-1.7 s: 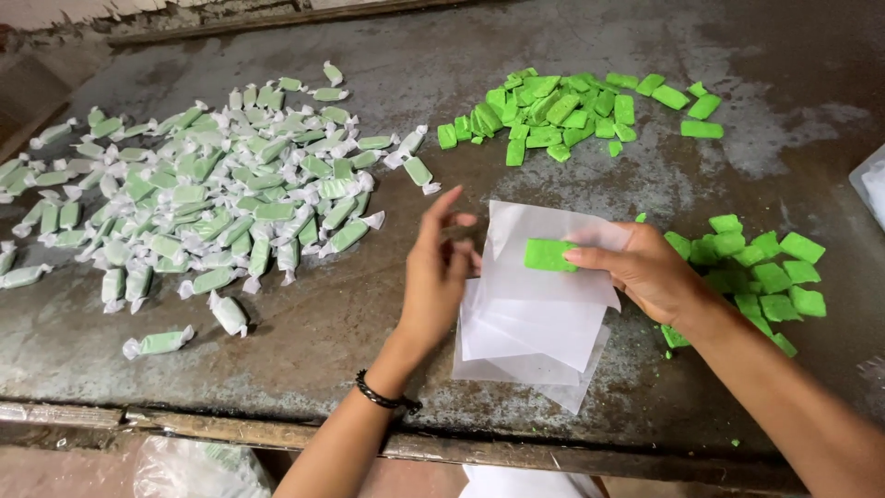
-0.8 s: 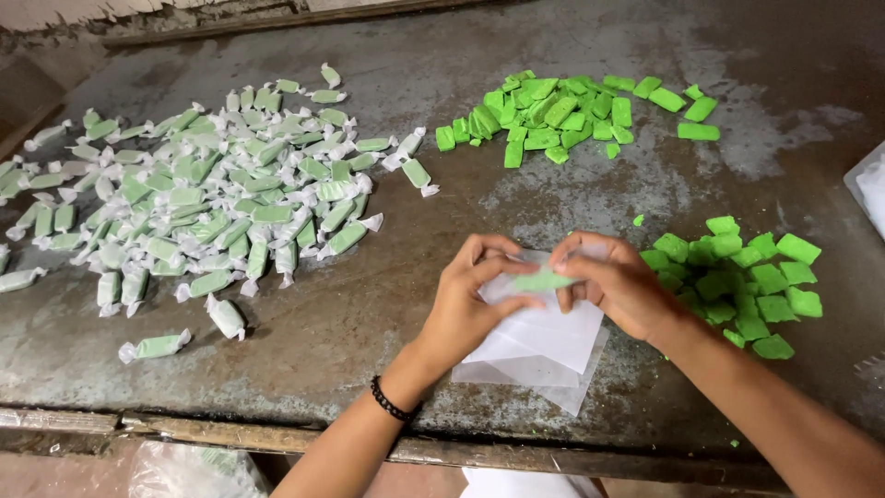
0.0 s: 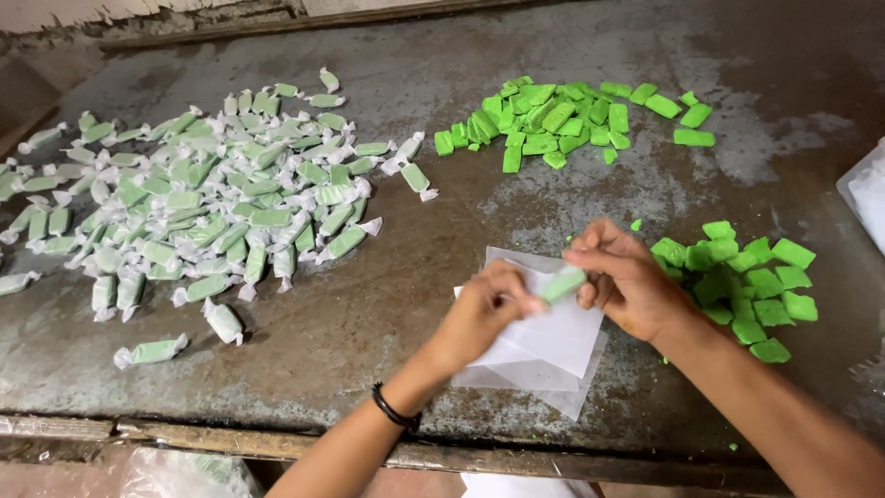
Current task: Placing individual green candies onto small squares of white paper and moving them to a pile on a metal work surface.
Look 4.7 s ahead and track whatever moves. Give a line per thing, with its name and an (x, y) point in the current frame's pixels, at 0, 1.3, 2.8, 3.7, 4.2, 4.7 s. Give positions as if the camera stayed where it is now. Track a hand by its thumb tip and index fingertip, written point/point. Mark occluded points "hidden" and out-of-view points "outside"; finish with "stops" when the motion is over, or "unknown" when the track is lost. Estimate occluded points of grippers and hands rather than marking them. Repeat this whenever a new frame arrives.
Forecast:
green candy: (555, 159) (549, 148) (513, 267) (533, 274) (538, 296) (545, 271)
white paper square: (542, 326) (414, 216) (521, 265) (541, 267) (546, 290) (553, 270)
left hand: (542, 309)/(528, 313) (410, 212)/(406, 221) (505, 263)/(498, 262) (524, 288)/(514, 279) (531, 287)/(519, 270) (523, 297)/(519, 264)
right hand: (571, 253)/(585, 249) (545, 177)/(542, 163) (523, 278)/(540, 290) (540, 282)/(536, 272) (543, 276)/(531, 262) (561, 250)/(565, 248)

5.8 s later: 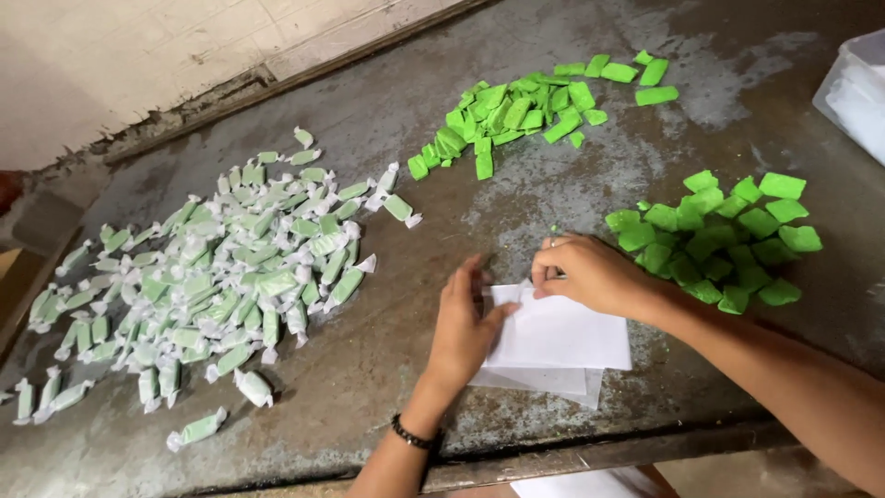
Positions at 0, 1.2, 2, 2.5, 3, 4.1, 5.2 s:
green candy: (484, 166) (484, 166) (481, 190) (502, 244) (522, 247) (522, 240) (503, 248)
white paper square: (559, 326) (525, 246) (559, 244) (547, 252) (529, 254) (518, 240) (500, 238)
left hand: (514, 304)/(482, 258) (450, 209)/(443, 197) (477, 179)/(484, 180) (498, 250)/(497, 234) (519, 261)/(524, 247) (501, 245)/(493, 230) (498, 247)/(485, 251)
right hand: (533, 291)/(544, 286) (550, 233)/(561, 239) (571, 222)/(574, 214) (563, 210)/(577, 211) (555, 222)/(544, 228) (544, 237)/(547, 232) (541, 263)/(534, 207)

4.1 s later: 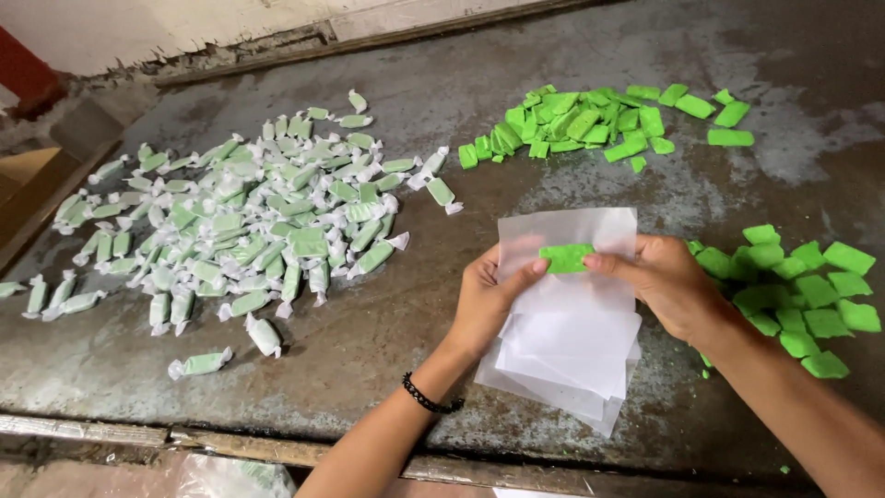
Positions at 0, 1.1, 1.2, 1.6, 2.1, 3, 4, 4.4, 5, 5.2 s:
green candy: (566, 259) (548, 262) (546, 262) (558, 279) (561, 268) (377, 92) hidden hidden hidden hidden
white paper square: (567, 259) (552, 253) (551, 253) (555, 270) (560, 266) (373, 88) hidden hidden hidden hidden
green candy: (467, 156) (467, 156) (467, 156) (467, 156) (467, 156) (467, 156) (461, 150) (548, 204) (563, 259) (565, 266)
white paper square: (574, 346) (574, 346) (574, 346) (574, 346) (574, 346) (574, 346) (666, 184) (650, 206) (602, 275) (609, 270)
left hand: (547, 259)/(539, 242) (543, 261)/(528, 262) (538, 258)/(522, 261) (552, 275)/(528, 242) (547, 278)/(545, 257) (425, 211)/(419, 193) (468, 163)/(465, 151) (514, 202)/(528, 197) (531, 264)/(483, 210) (533, 268)/(487, 211)
right hand: (587, 260)/(589, 255) (586, 287)/(585, 229) (579, 284)/(592, 252) (577, 283)/(592, 205) (592, 269)/(594, 259) (601, 250)/(599, 246) (677, 199)/(673, 192) (634, 199)/(619, 196) (572, 271)/(573, 265) (573, 273)/(567, 259)

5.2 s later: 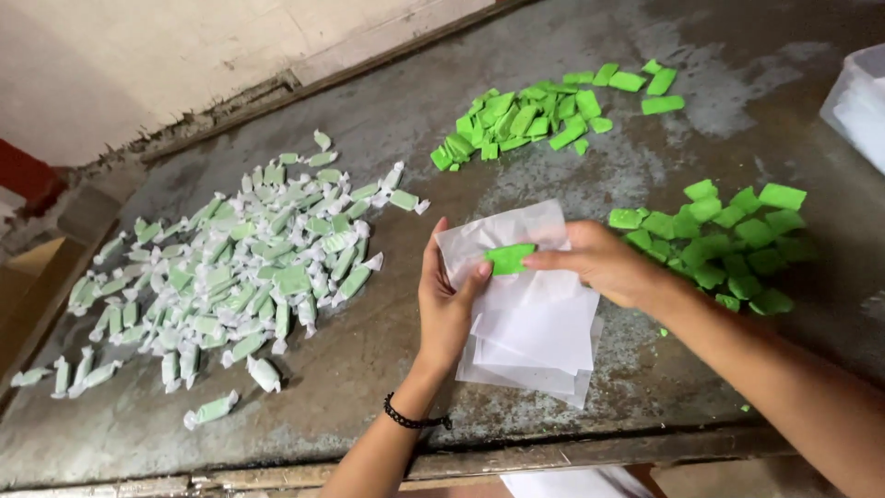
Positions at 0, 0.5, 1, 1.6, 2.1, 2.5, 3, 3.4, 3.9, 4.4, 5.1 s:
green candy: (510, 259) (511, 262) (508, 275) (522, 273) (526, 261) (543, 283) hidden hidden hidden hidden hidden
white paper square: (509, 257) (514, 263) (516, 261) (523, 266) (521, 261) (524, 285) hidden hidden hidden hidden hidden
green candy: hidden hidden hidden hidden hidden hidden hidden hidden (496, 208) (587, 190) (603, 178)
green candy piece: hidden hidden hidden hidden hidden hidden hidden hidden hidden (467, 247) (539, 253)
left hand: (486, 266)/(438, 221) (489, 268)/(460, 230) (506, 274)/(489, 276) (521, 291)/(512, 270) (508, 282)/(510, 274) (529, 305)/(522, 308) (453, 219)/(448, 202) (472, 162)/(438, 125) (516, 231)/(494, 177) (489, 214)/(483, 197) (525, 233)/(527, 219)
right hand: (522, 263)/(518, 250) (526, 262)/(523, 249) (522, 266)/(509, 252) (528, 257)/(523, 251) (543, 231)/(546, 232) (553, 250)/(562, 241) (589, 200)/(585, 192) (572, 207)/(567, 198) (571, 202)/(568, 193) (595, 193)/(595, 175) (613, 179)/(612, 153)

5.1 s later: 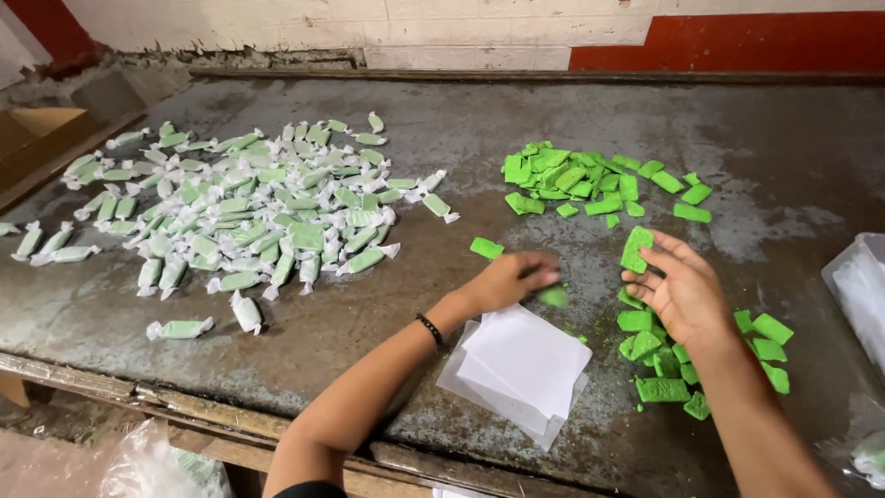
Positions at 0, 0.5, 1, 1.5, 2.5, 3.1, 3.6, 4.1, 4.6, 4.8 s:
green candy: (636, 250) (610, 255) (593, 266) (599, 283) (539, 290) (533, 284) (544, 288) (536, 294) stops
white paper square: (527, 358) (532, 348) (516, 329) (515, 314) (527, 282) (533, 283) (546, 286) (538, 296) stops
left hand: (549, 273)/(552, 261) (508, 304)/(491, 295) (482, 283)/(491, 292) (487, 273)/(484, 279) (513, 277)/(510, 265) (512, 277)/(516, 266) (492, 266)/(500, 245) (518, 288)/(510, 241) (517, 290)/(510, 253) (516, 287)/(509, 255)
right hand: (646, 254)/(651, 233) (621, 265)/(618, 245) (596, 287)/(593, 265) (602, 268)/(609, 266) (561, 308)/(578, 283) (552, 298)/(548, 286) (556, 294)/(561, 293) (537, 309)/(545, 293) (542, 319)/(543, 303) (544, 310)/(544, 303)

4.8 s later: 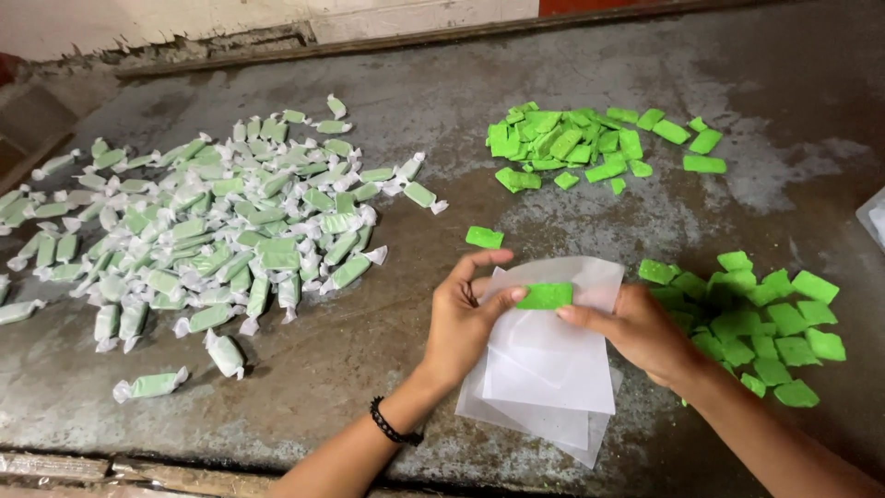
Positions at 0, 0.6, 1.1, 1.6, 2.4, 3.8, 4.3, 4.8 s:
green candy: (545, 295) (552, 311) (534, 324) (551, 312) (550, 295) (556, 301) (552, 308) (554, 311)
left hand: (524, 294)/(510, 255) (532, 300)/(517, 271) (526, 294)/(510, 273) (532, 306)/(515, 272) (548, 317)/(528, 256) (543, 322)/(539, 294) (547, 300)/(531, 291) (561, 329)/(553, 301)
right hand: (559, 314)/(557, 303) (558, 310)/(563, 306) (566, 310)/(573, 303) (567, 298)/(572, 261) (556, 301)/(562, 297) (568, 311)/(562, 306) (550, 325)/(573, 239) (576, 315)/(576, 298)

